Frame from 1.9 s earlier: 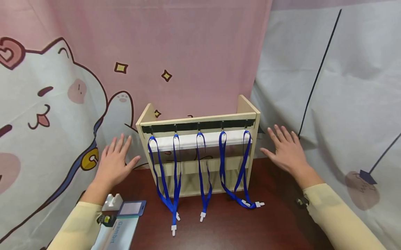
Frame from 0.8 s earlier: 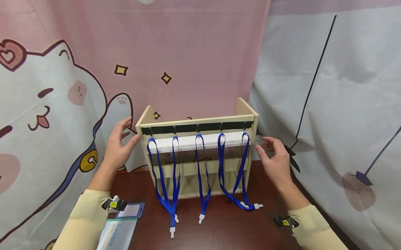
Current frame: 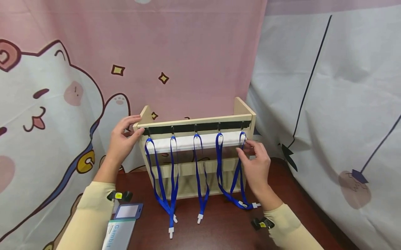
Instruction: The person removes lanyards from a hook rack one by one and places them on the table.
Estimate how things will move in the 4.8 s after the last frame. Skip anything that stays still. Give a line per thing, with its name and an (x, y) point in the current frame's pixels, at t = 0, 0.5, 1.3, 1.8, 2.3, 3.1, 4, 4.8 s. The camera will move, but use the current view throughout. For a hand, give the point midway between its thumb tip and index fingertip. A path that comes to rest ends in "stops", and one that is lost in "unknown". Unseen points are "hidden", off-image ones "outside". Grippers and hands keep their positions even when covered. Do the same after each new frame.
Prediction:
blue lanyard with white clip: (239, 168) (238, 171) (244, 172) (252, 161) (268, 146) (264, 128) (259, 132) (259, 146)
right hand: (246, 145) (244, 146) (252, 139) (262, 129) (276, 117) (270, 103) (265, 107) (265, 126)

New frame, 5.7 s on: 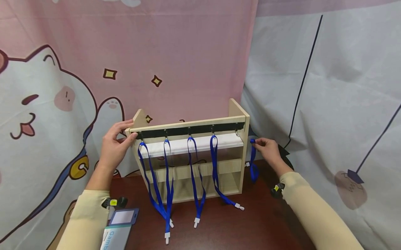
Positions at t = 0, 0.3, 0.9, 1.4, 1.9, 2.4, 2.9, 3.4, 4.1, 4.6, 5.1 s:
blue lanyard with white clip: (253, 162) (253, 165) (252, 169) (252, 172) (252, 174) (251, 175) stops
right hand: (259, 144) (258, 148) (259, 156) (259, 165) (259, 171) (258, 171) (258, 164) (230, 161) (216, 156) (216, 156) (217, 153)

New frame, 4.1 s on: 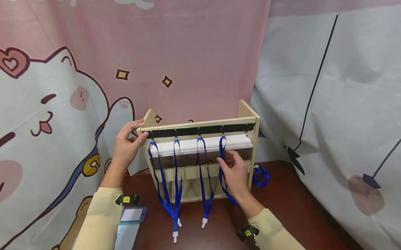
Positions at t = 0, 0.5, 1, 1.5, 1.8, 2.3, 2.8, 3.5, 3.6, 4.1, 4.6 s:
blue lanyard with white clip: (221, 174) (223, 174) (225, 174) (236, 170) (246, 167) (272, 158) (287, 151) (291, 149) (291, 151) (288, 163) (288, 171)
right hand: (225, 156) (225, 157) (226, 154) (237, 147) (249, 143) (278, 133) (294, 127) (299, 126) (299, 128) (296, 141) (292, 152)

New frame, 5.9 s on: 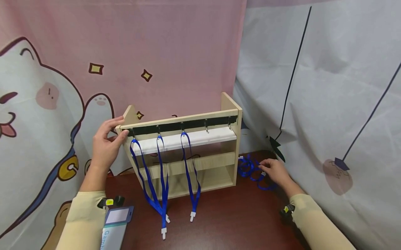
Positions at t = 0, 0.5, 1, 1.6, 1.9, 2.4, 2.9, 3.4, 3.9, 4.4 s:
blue lanyard with white clip: (261, 175) (258, 175) (259, 175) (257, 175) (264, 186) stops
right hand: (264, 166) (267, 171) (268, 174) (265, 168) (259, 157) (230, 155) (200, 159) (190, 158) (190, 155) (192, 153)

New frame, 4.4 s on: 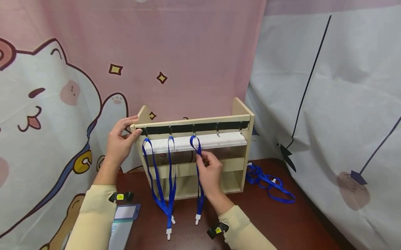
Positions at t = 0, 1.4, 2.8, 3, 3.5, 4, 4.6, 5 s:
blue lanyard with white clip: (199, 181) (224, 177) (272, 180) (279, 179) (270, 184) (263, 189) (260, 195) (259, 202)
right hand: (201, 155) (226, 149) (283, 154) (287, 152) (277, 159) (269, 169) (268, 183) (266, 190)

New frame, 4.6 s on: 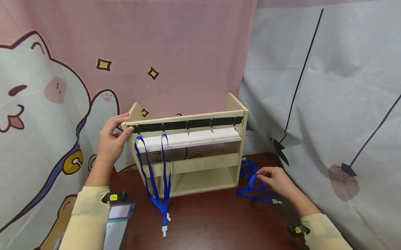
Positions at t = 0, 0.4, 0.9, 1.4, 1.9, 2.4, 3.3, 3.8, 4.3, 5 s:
blue lanyard with white clip: (254, 190) (254, 197) (253, 199) stops
right hand: (262, 177) (260, 184) (259, 188) (259, 190) (256, 186) (231, 173) (173, 164) (169, 160) (170, 160) (173, 154)

